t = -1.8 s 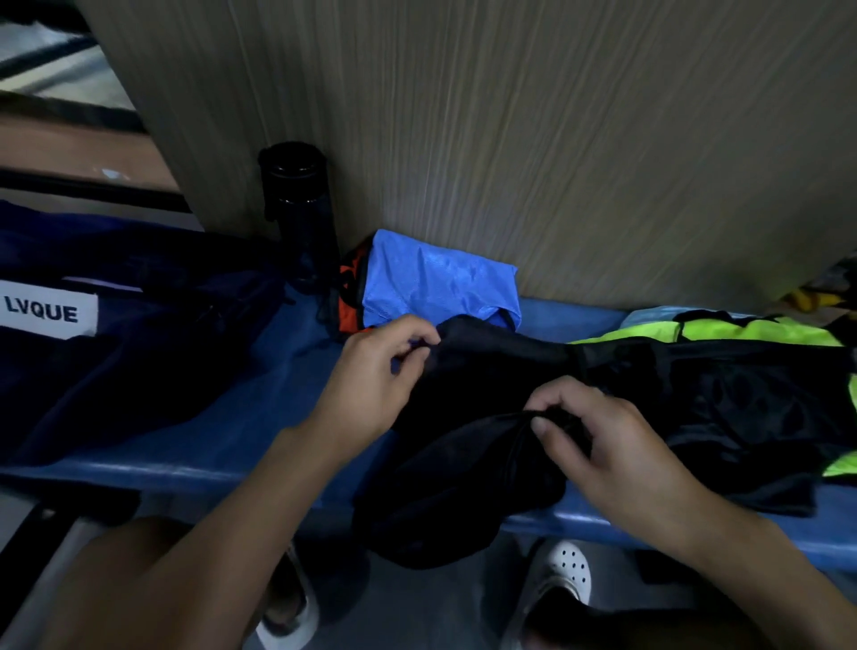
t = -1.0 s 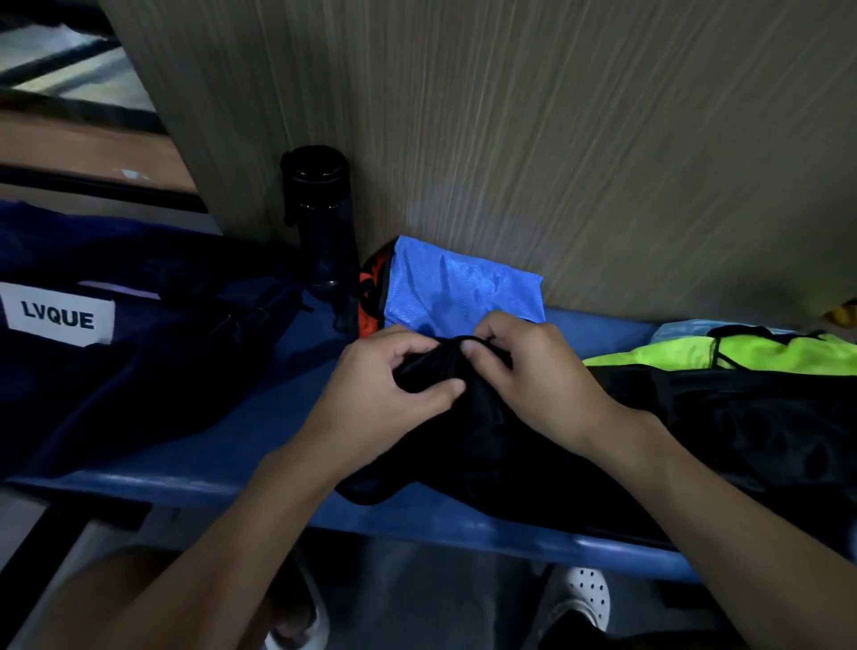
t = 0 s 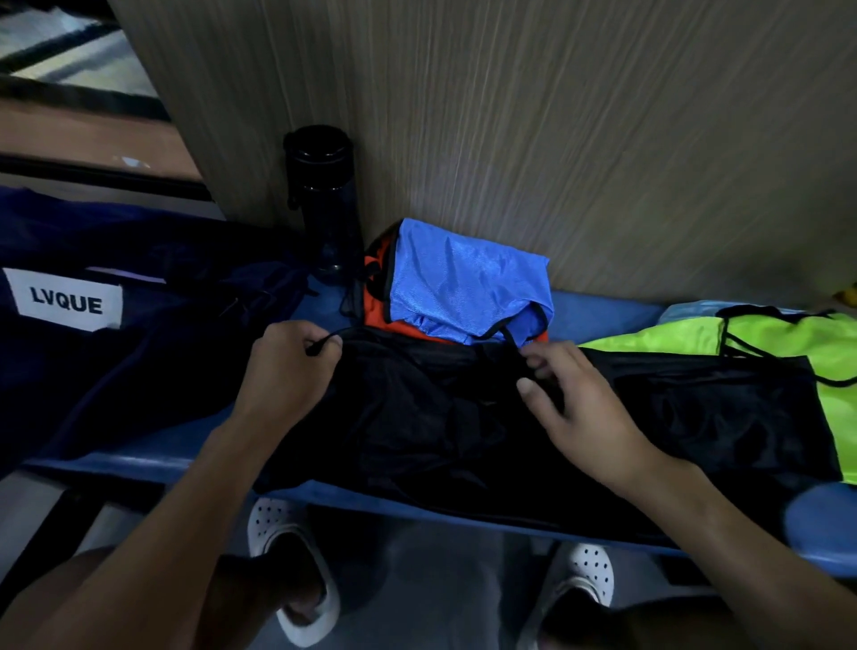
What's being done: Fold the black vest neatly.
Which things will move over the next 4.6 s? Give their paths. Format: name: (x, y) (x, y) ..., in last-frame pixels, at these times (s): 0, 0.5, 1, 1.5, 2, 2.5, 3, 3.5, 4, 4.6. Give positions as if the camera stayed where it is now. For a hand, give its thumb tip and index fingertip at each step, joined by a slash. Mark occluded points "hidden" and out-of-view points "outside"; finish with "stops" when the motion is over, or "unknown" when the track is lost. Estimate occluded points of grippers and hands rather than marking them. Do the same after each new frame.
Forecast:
black vest: (542, 436) (545, 441) (541, 439) (542, 439) (535, 439) (539, 439) (521, 452) (538, 460) (545, 455) (567, 449)
left hand: (334, 335)/(325, 369) (330, 339)/(330, 361) (333, 340)/(332, 359) (432, 417)/(429, 414) (417, 423)/(402, 359) (434, 429)/(418, 372) (434, 449)/(408, 412) (559, 406)/(548, 387) (704, 410)/(694, 383) (728, 365)/(721, 360)
right hand: (518, 385)/(514, 366) (553, 363)/(547, 357) (545, 380)/(532, 343) (539, 351)/(544, 328) (525, 437)/(537, 423) (555, 429)/(558, 384) (553, 458)/(555, 424) (666, 444)/(657, 413) (763, 467)/(785, 449) (761, 460)/(796, 408)

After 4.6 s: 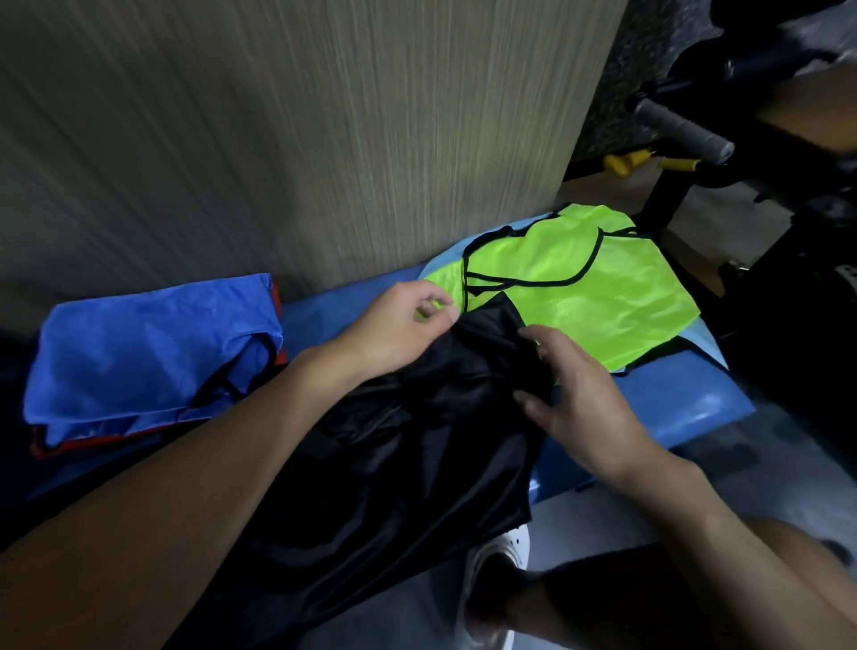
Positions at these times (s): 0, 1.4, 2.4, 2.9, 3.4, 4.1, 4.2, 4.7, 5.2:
left hand: (457, 316)/(454, 312) (469, 309)/(475, 313) (456, 294)/(473, 301) (466, 249)/(470, 259) (491, 338)/(457, 349) (481, 287)/(477, 300) (476, 313)/(471, 324) (491, 311)/(473, 326) (498, 308)/(493, 315)
right hand: (512, 397)/(515, 336) (517, 332)/(486, 344) (535, 356)/(524, 343) (539, 341)/(552, 353) (542, 343)/(543, 349) (543, 343)/(544, 357) (537, 355)/(543, 366) (540, 351)/(549, 363) (532, 349)/(535, 352)

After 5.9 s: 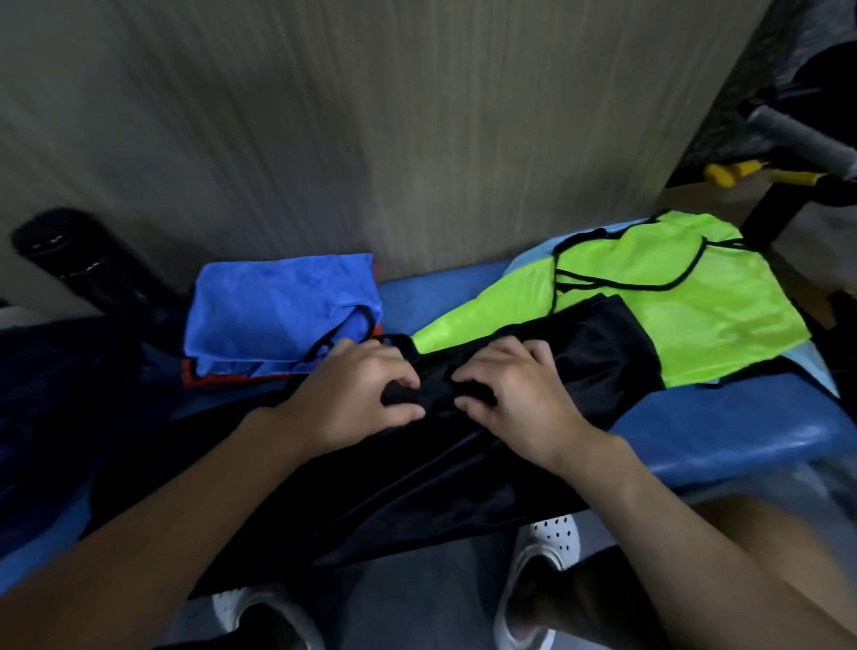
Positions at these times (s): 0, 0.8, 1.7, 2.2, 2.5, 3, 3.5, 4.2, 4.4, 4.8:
black vest: (395, 456) (382, 458) (383, 463) (383, 458) (385, 460) (383, 460) (382, 455) (371, 454) (352, 463) (366, 462)
left hand: (424, 409)/(414, 391) (353, 423)/(347, 404) (375, 452)/(375, 426) (339, 398)/(347, 389) (369, 438)/(364, 422) (351, 395)/(351, 393) (312, 400)/(316, 393) (202, 447)/(210, 438) (201, 458)/(196, 448) (198, 497)/(191, 437)
right hand: (458, 405)/(455, 384) (464, 356)/(461, 366) (469, 359)/(464, 359) (471, 356)/(465, 353) (475, 362)/(462, 356) (476, 355)/(467, 351) (398, 419)/(406, 405) (364, 395)/(356, 397) (328, 397)/(336, 397) (343, 468)/(341, 431)

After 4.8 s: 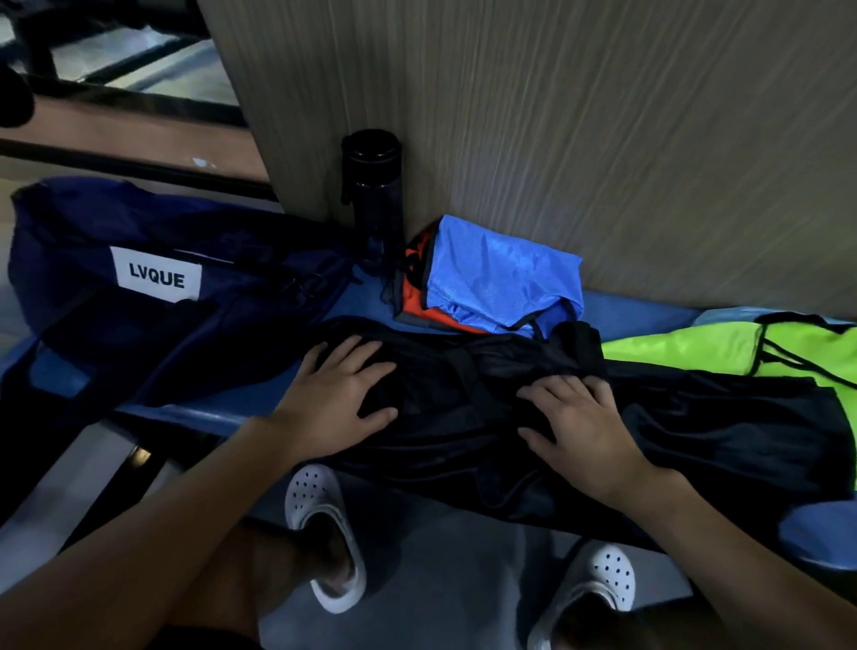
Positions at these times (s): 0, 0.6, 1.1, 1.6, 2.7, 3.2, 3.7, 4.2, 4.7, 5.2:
black vest: (549, 436) (545, 441) (550, 438) (522, 428) (515, 429) (513, 428) (501, 427) (503, 427) (520, 437) (521, 432)
left hand: (398, 404)/(395, 353) (366, 388)/(361, 393) (312, 392)/(312, 376) (280, 387)/(283, 395) (314, 424)/(328, 428) (333, 382)/(328, 364) (332, 361)/(328, 359) (354, 349)/(355, 351) (344, 335)/(344, 333) (340, 324)/(342, 321)
right hand: (522, 433)/(521, 400) (534, 395)/(530, 385) (526, 414)/(524, 409) (399, 399)/(389, 394) (348, 359)/(352, 319) (404, 414)/(393, 396) (383, 438)/(382, 419) (365, 343)/(375, 330) (429, 499)/(422, 481) (428, 446)/(411, 408)

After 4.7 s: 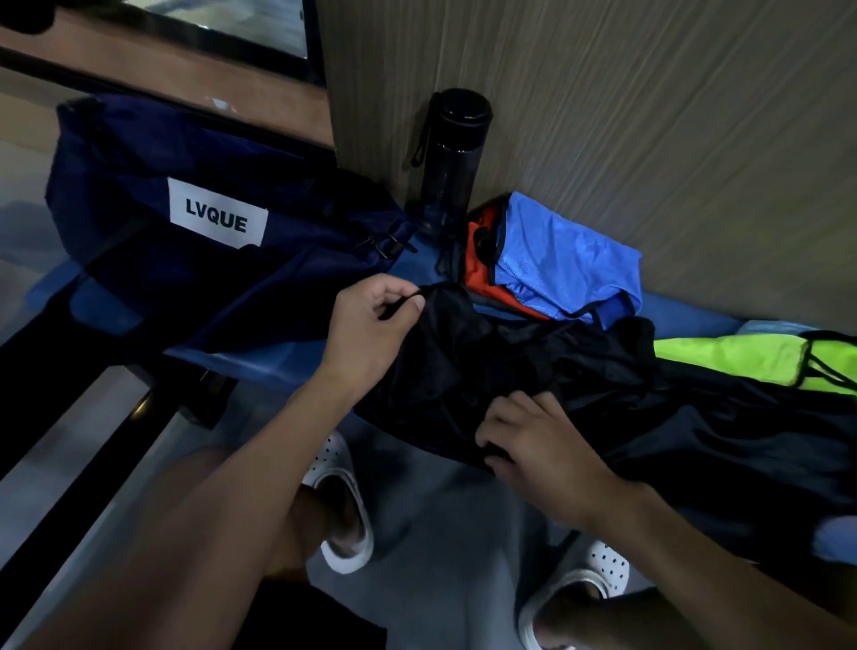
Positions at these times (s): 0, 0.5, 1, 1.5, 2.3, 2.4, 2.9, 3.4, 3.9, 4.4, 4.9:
black vest: (596, 422) (597, 418) (592, 414) (595, 414) (598, 414) (598, 412) (615, 418) (617, 422) (622, 427) (621, 425) (638, 440)
left hand: (419, 301)/(423, 298) (420, 289)/(426, 285) (420, 269)/(426, 258) (451, 299)/(461, 287) (448, 306)/(455, 282) (437, 295)/(444, 273) (429, 367)/(419, 352) (408, 367)/(413, 361) (405, 393)/(411, 388) (412, 369)/(409, 352) (413, 362)/(432, 358)
right hand: (487, 473)/(480, 455) (488, 422)/(473, 382) (525, 358)/(526, 356) (478, 314)/(509, 236) (471, 305)/(486, 298) (488, 283)/(499, 265) (549, 261)/(564, 263) (535, 267)/(547, 267) (532, 260)/(539, 262) (518, 266)/(523, 264) (498, 258)/(501, 257)

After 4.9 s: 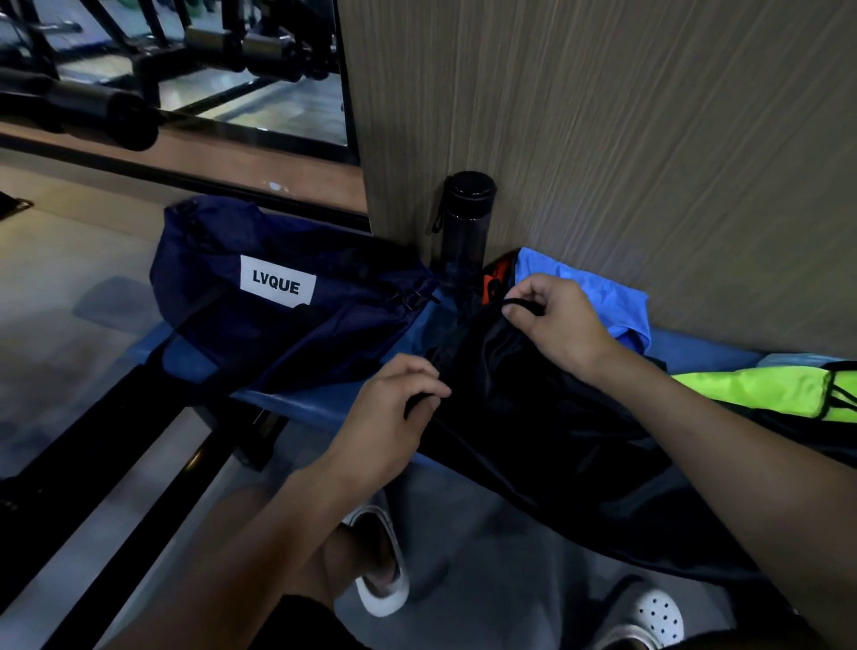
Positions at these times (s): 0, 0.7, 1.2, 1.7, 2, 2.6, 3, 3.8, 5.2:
black vest: (636, 462) (649, 468) (654, 470) (654, 467) (655, 467) (664, 468) (661, 467) (613, 450) (613, 465)
left hand: (434, 397)/(449, 393) (451, 406)/(488, 417) (449, 404)/(474, 411) (457, 395)/(477, 397) (498, 389)/(494, 376) (477, 372)/(492, 369) (482, 370)/(483, 372) (437, 362)/(448, 355) (479, 394)/(468, 384)
right hand: (504, 306)/(505, 305) (488, 393)/(450, 374) (483, 383)/(468, 374) (479, 384)/(476, 379) (489, 384)/(483, 377) (507, 347)/(513, 329) (497, 360)/(496, 344) (488, 374)/(465, 374) (588, 433)/(578, 419)

